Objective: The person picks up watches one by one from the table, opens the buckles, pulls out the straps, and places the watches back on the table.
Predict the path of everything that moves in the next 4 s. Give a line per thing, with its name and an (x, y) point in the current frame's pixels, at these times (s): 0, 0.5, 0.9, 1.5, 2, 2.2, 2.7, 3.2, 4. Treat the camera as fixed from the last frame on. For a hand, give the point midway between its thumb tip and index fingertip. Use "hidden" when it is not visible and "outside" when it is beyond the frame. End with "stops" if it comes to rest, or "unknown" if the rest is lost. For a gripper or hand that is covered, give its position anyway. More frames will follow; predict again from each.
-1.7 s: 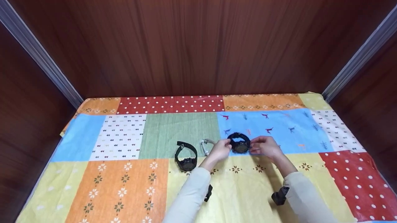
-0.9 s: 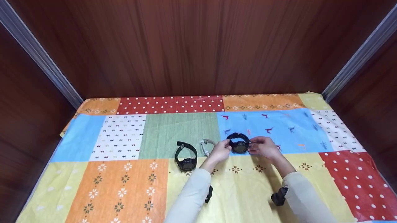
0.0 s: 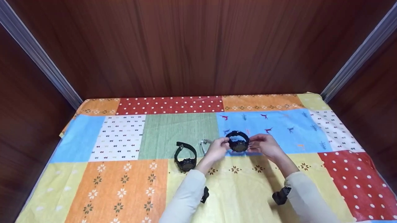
black digital wristwatch: (238, 143) (231, 142) (224, 141) (215, 140) stops
left hand: (232, 139) (223, 137) (216, 136) (207, 135) (206, 133) (206, 134) (205, 134) (203, 133) (207, 136)
right hand: (252, 141) (246, 139) (239, 138) (231, 136) (229, 134) (228, 134) stops

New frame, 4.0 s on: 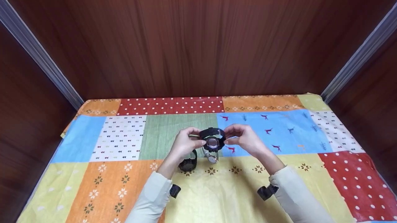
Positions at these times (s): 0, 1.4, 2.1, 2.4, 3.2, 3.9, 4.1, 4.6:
left hand: (207, 137) (216, 134) (220, 134) (220, 134) (217, 134) (213, 135) stops

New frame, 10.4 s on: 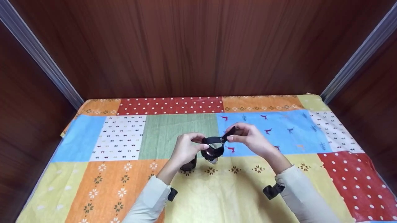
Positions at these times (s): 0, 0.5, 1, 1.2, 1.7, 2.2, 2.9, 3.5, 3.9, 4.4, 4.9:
left hand: (211, 140) (210, 140) (212, 139) (214, 138) (218, 134) (220, 135) (221, 136) (220, 137) (221, 138) (220, 138) (217, 137)

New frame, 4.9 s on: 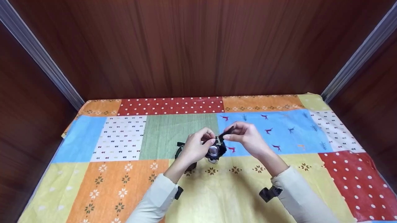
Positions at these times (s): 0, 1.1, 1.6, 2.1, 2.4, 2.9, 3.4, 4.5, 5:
right hand: (227, 132) (225, 131) (224, 137) (223, 142) stops

